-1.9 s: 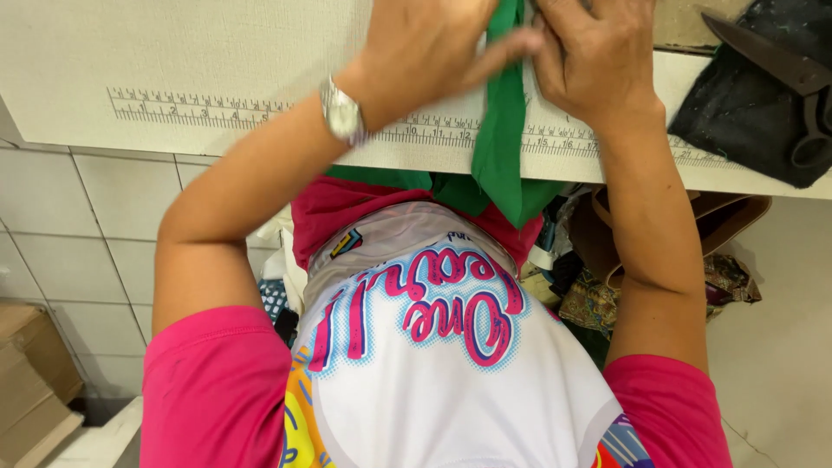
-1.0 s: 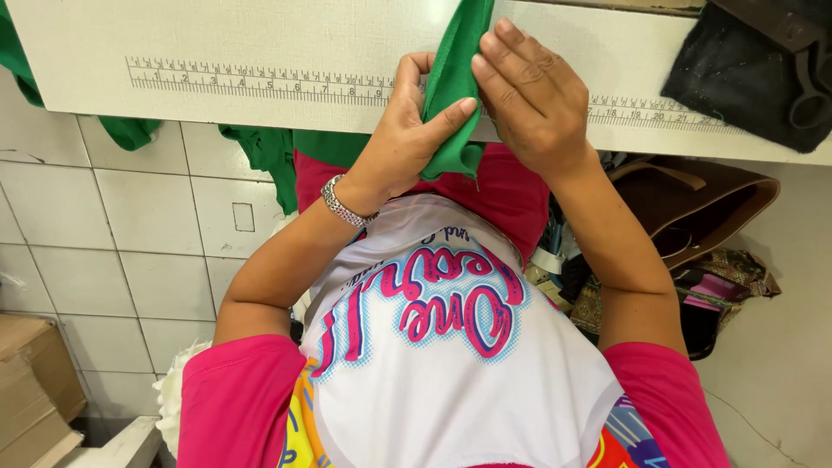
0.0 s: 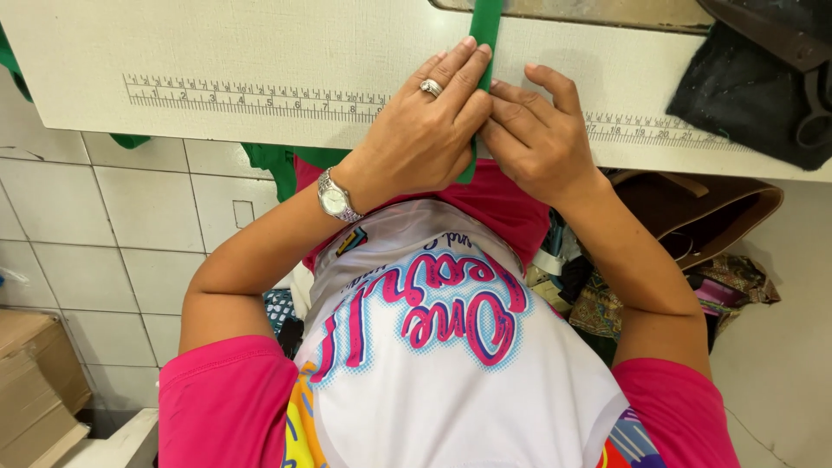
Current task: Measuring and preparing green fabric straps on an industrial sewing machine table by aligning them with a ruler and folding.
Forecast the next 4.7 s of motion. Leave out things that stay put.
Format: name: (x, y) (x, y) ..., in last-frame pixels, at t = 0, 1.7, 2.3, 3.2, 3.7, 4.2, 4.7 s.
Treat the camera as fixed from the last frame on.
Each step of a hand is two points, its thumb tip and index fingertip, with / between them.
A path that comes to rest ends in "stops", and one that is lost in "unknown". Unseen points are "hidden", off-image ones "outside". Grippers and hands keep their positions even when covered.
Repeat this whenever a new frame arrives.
green fabric strap: (482, 65) (454, 139) (452, 134) (458, 140) (455, 132) (450, 127) (449, 128)
large black scissors: (799, 49) (799, 49) hidden (646, 129) (814, 131) (795, 87) (795, 87)
left hand: (465, 127)/(481, 97) (456, 179)/(445, 156) (452, 179)/(445, 154) (458, 179)/(446, 158) (454, 177)/(449, 155) (447, 175)/(444, 155) (450, 178)/(452, 154)
right hand: (479, 109)/(482, 122) (504, 93)/(501, 68) unknown

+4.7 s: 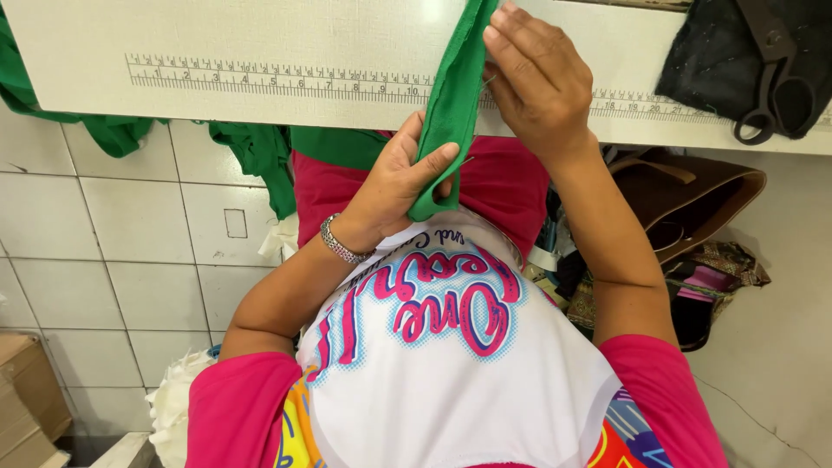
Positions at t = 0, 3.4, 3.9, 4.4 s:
green fabric strap: (454, 97) (464, 66) (443, 123) (459, 119)
left hand: (456, 146)/(456, 127) (459, 88)/(450, 78) (453, 160)/(453, 130) (438, 153)/(441, 136)

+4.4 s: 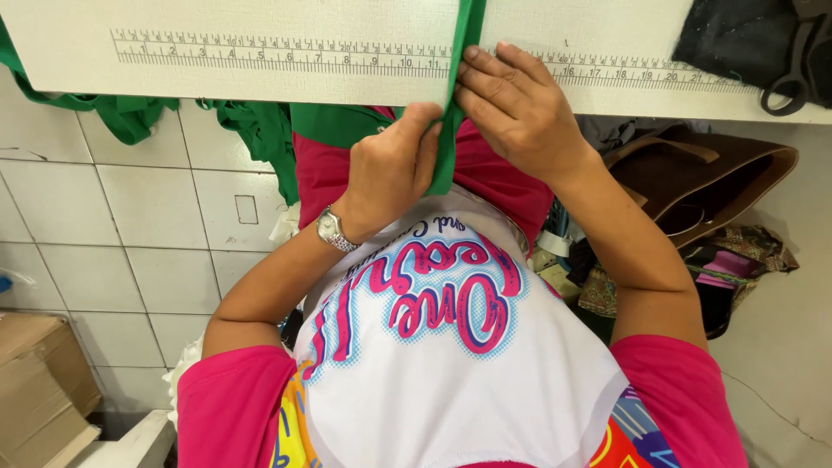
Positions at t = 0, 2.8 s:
green fabric strap: (456, 91) (456, 42)
left hand: (434, 128)/(437, 110) (456, 61)/(447, 49)

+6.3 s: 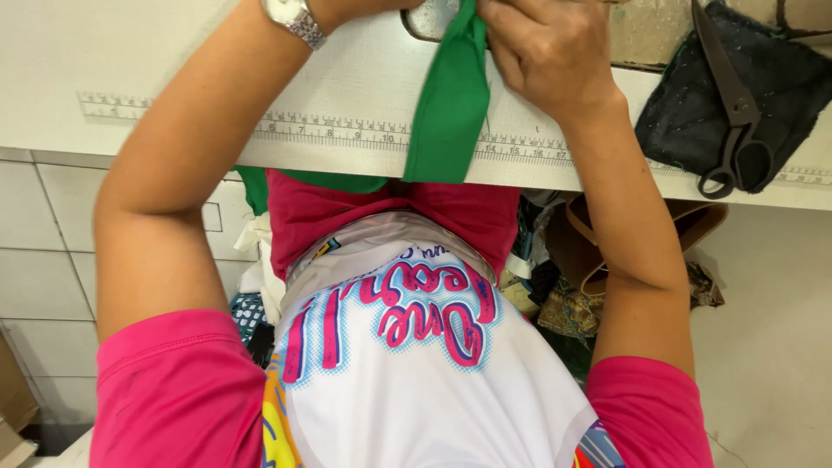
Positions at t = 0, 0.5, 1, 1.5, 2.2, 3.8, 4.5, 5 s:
green fabric strap: (450, 104) (462, 145) (452, 187) (443, 184) (460, 166) (455, 131) (454, 122) (448, 147)

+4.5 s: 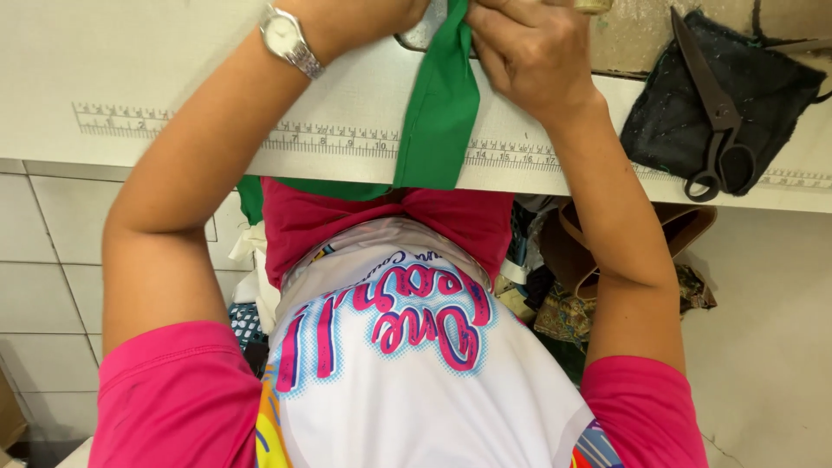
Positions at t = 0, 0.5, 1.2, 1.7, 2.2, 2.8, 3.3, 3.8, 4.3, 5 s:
green fabric strap: (438, 110) (435, 125) (433, 177) (441, 149) (440, 148) (436, 136) (447, 104) (432, 116) (424, 166) (442, 139)
left hand: (475, 38)/(447, 16) (428, 161)/(428, 136) (410, 216)/(411, 204) (423, 213)/(433, 195) (429, 61)/(448, 63) (453, 31)/(460, 28) (464, 6)/outside (429, 152)/(420, 135) (435, 218)/(425, 186) (421, 208)/(433, 189)

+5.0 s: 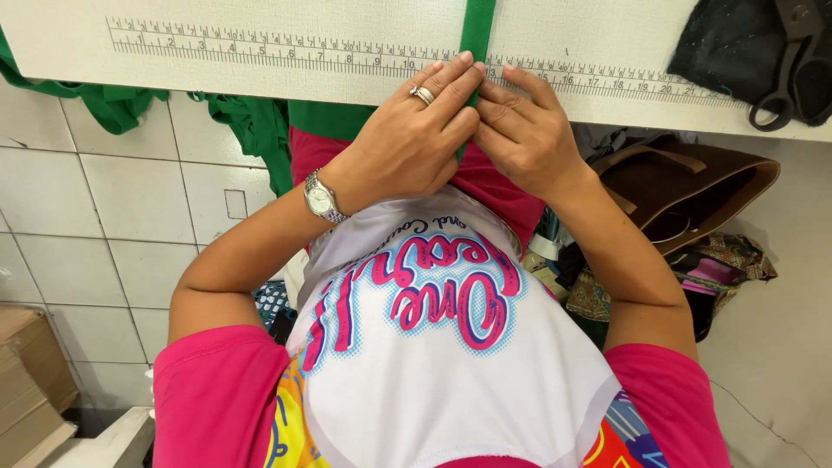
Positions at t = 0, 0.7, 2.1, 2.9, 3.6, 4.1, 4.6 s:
green fabric strap: (474, 65) (473, 67) hidden (457, 68) outside outside hidden
large black scissors: (798, 36) (798, 36) (798, 36) (622, 16) (636, 33) (804, 26) (827, 11)
green fabric strip piece: hidden hidden hidden hidden (485, 79) (442, 132) (442, 132)
left hand: (451, 136)/(465, 115) outside unknown
right hand: (472, 112)/(470, 120) (467, 103)/(477, 122) outside outside/(561, 13) (533, 26)/(590, 27) outside outside

